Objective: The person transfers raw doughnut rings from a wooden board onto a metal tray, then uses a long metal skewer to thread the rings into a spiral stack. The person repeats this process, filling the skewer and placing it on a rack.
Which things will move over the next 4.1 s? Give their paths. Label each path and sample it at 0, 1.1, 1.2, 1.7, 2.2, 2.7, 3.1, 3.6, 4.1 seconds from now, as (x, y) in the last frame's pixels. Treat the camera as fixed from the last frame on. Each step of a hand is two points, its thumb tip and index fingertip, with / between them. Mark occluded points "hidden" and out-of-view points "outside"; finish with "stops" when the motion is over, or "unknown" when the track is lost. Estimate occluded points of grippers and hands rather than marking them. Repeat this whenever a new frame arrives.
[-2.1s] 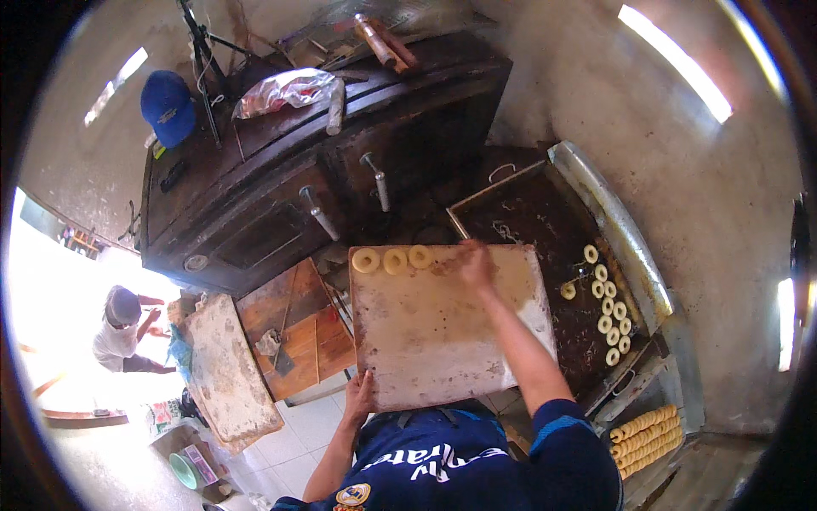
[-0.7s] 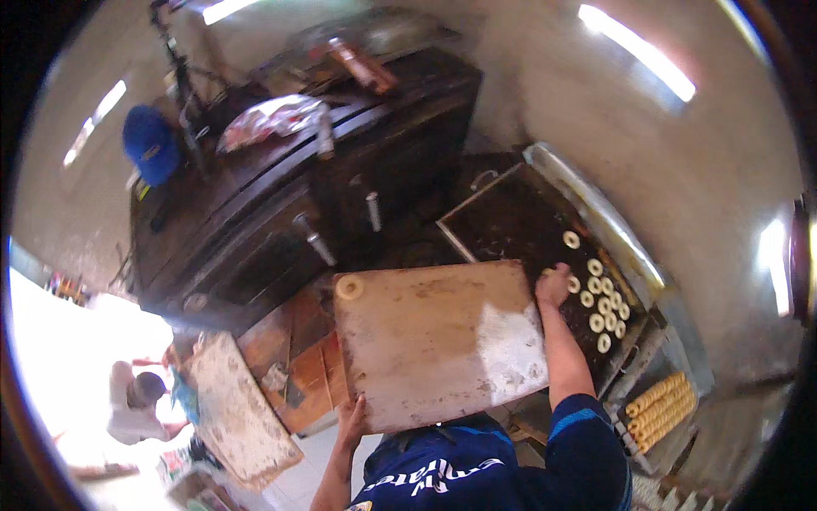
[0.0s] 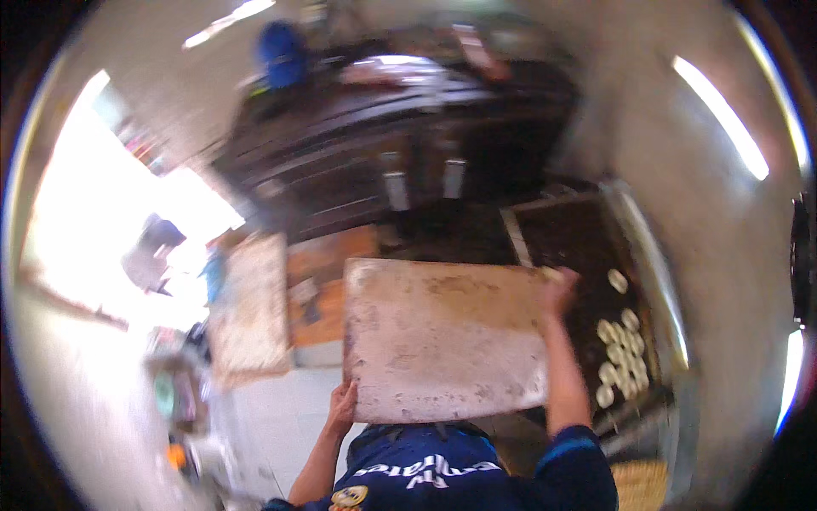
wooden dough board: (444, 341) (309, 507) stops
left hand: (356, 382)/(366, 382) (381, 337)/(378, 333) (395, 337)/(393, 332) (537, 493)/(535, 488) outside outside outside outside outside
right hand: (545, 276)/(554, 271) (476, 434)/(486, 430) (475, 439)/(484, 437) outside outside outside outside outside outside

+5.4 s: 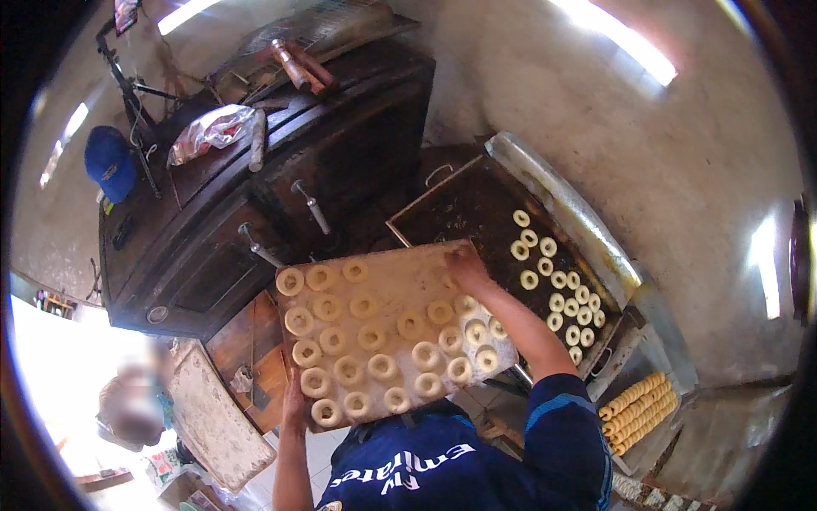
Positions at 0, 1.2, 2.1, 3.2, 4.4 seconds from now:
wooden dough board: (389, 332) (403, 321) (399, 318) (357, 309) (350, 313)
left hand: (293, 368)/(317, 365) (316, 358)/(334, 358) (319, 356)/(337, 354) (266, 366)/(287, 363) (263, 363)/(284, 358)
right hand: (452, 263)/(450, 252) (343, 291)/(333, 265) (324, 294)/(312, 274) (453, 271)/(441, 259) (440, 280)/(434, 265)

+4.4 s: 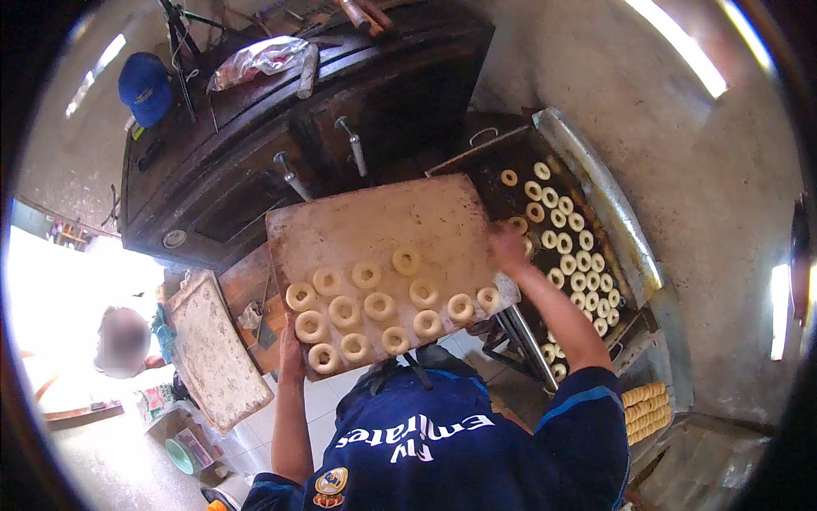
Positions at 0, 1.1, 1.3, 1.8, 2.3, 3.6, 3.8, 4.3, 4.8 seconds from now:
wooden dough board: (386, 272) (395, 267) (380, 271) (406, 266) (394, 262) (381, 262) (375, 257) (381, 261) (385, 249)
raw doughnut ring: (323, 358) (323, 358) (323, 358) (323, 358) (323, 358) (323, 358) (323, 358) (323, 358) (267, 323)
raw doughnut ring: (355, 346) (355, 346) (355, 346) (355, 346) (355, 346) (355, 346) (355, 346) (355, 346) (301, 327)
raw doughnut ring: (394, 340) (394, 340) (394, 340) (394, 340) (394, 340) (394, 340) (394, 340) (450, 240) hidden
raw doughnut ring: (428, 323) (428, 323) (428, 323) (428, 323) (428, 323) (428, 323) (428, 323) (461, 258) hidden
left hand: (286, 313)/(308, 310) (292, 305)/(315, 301) (276, 310)/(295, 305) (306, 300)/(332, 300) (299, 300)/(324, 300) (266, 293)/(284, 289) (269, 291)/(285, 288) (272, 289)/(292, 286) (292, 278)/(316, 282)
right hand: (483, 254)/(479, 237) (445, 259)/(443, 248) (497, 227)/(501, 218) (401, 277)/(392, 258) (404, 272)/(397, 253) (502, 248)/(488, 239) (474, 254)/(461, 247) (464, 265)/(452, 251) (353, 325)/(320, 323)

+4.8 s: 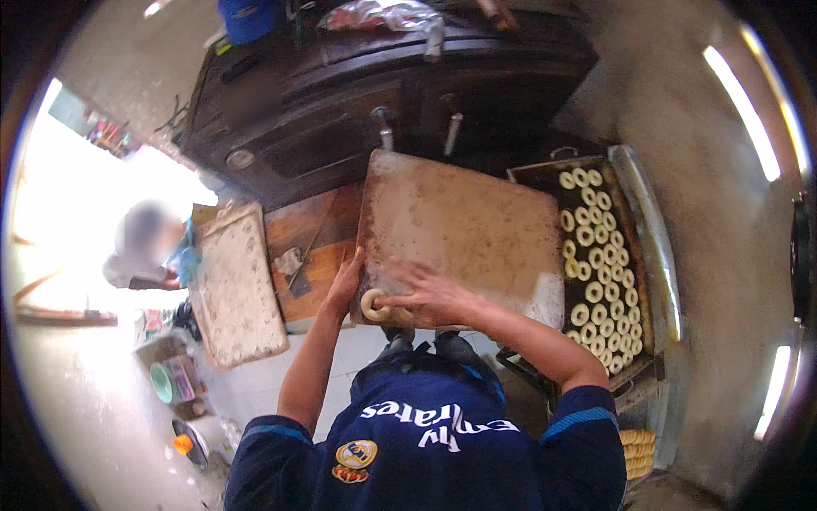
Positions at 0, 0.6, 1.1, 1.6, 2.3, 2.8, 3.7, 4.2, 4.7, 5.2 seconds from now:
wooden dough board: (460, 245) (401, 268) (220, 330) outside stops
raw doughnut ring: (375, 304) (557, 219) hidden hidden hidden hidden hidden hidden hidden hidden
raw doughnut ring: (401, 313) (564, 209) hidden hidden hidden hidden hidden hidden hidden hidden
left hand: (359, 248)/(379, 258) (299, 315)/(312, 312) (234, 396)/(240, 382) (256, 382)/(256, 372) (497, 476)/(498, 470) outside outside outside outside outside
right hand: (411, 312)/(382, 303) (546, 235)/(549, 218) (443, 315)/(441, 301) (410, 381)/(415, 373) outside outside outside (641, 495)/(656, 479) (653, 490)/(658, 479) (643, 485)/(649, 474)

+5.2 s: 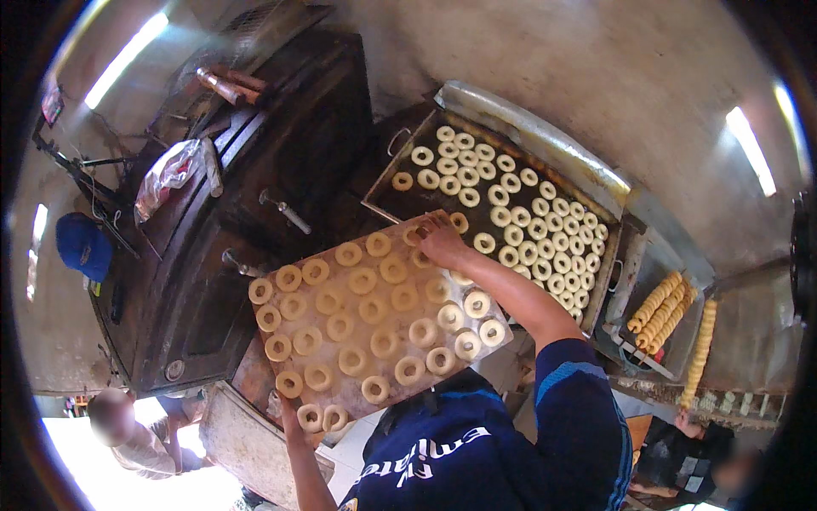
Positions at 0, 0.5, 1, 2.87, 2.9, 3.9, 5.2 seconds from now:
wooden dough board: (377, 319) (359, 319) (353, 313) (349, 314) (349, 314) (341, 309) (345, 299)
right hand: (424, 245)/(412, 235) (442, 244)/(435, 230) (437, 230)/(431, 221) (444, 237)/(445, 222) (444, 230)/(444, 216) (435, 267)/(433, 255) (442, 232)/(443, 217)

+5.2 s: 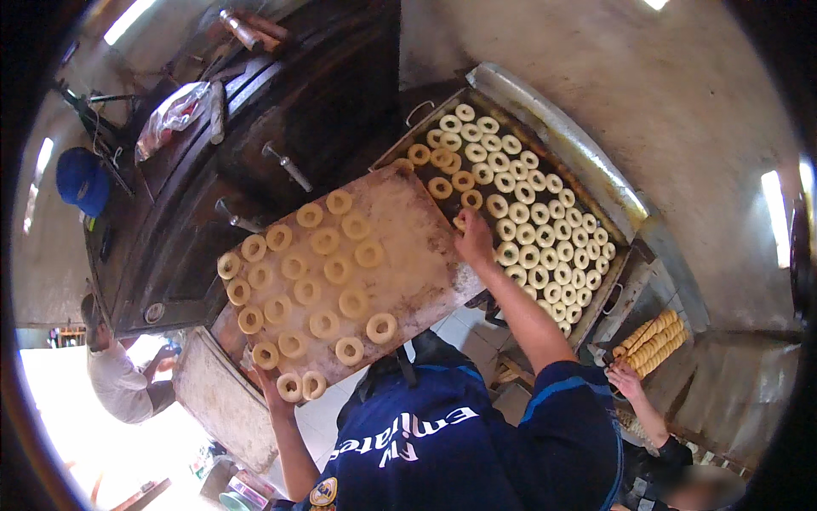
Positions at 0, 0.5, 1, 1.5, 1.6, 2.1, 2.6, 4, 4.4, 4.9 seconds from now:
wooden dough board: (342, 278) (343, 281) (325, 318) (249, 420) (240, 424) (229, 403) (216, 391) (216, 391) (216, 391) hidden
thin wooden stick: hidden hidden hidden hidden hidden (301, 328) (303, 321) (436, 267) (503, 238) (468, 184)
thin wooden stick: hidden hidden hidden hidden hidden (231, 352) (231, 352) (380, 299) (397, 199) (422, 146)
left hand: (252, 365)/(268, 348) (262, 375)/(279, 356) (269, 410)/(283, 389) (285, 485)/(282, 464) (283, 486)/(279, 466) (284, 467)/(289, 445) (272, 386)/(266, 384) (378, 328)/(380, 331) (378, 230)/(376, 228) (411, 168)/(408, 164)
right hand: (457, 232)/(461, 217) (375, 250)/(383, 237) (450, 196)/(454, 179) (368, 335)/(363, 325) (357, 349)/(351, 340) (308, 349)/(318, 344) (310, 348)/(318, 344) (404, 307)/(394, 303) (510, 277)/(514, 259) (492, 220)/(487, 206)

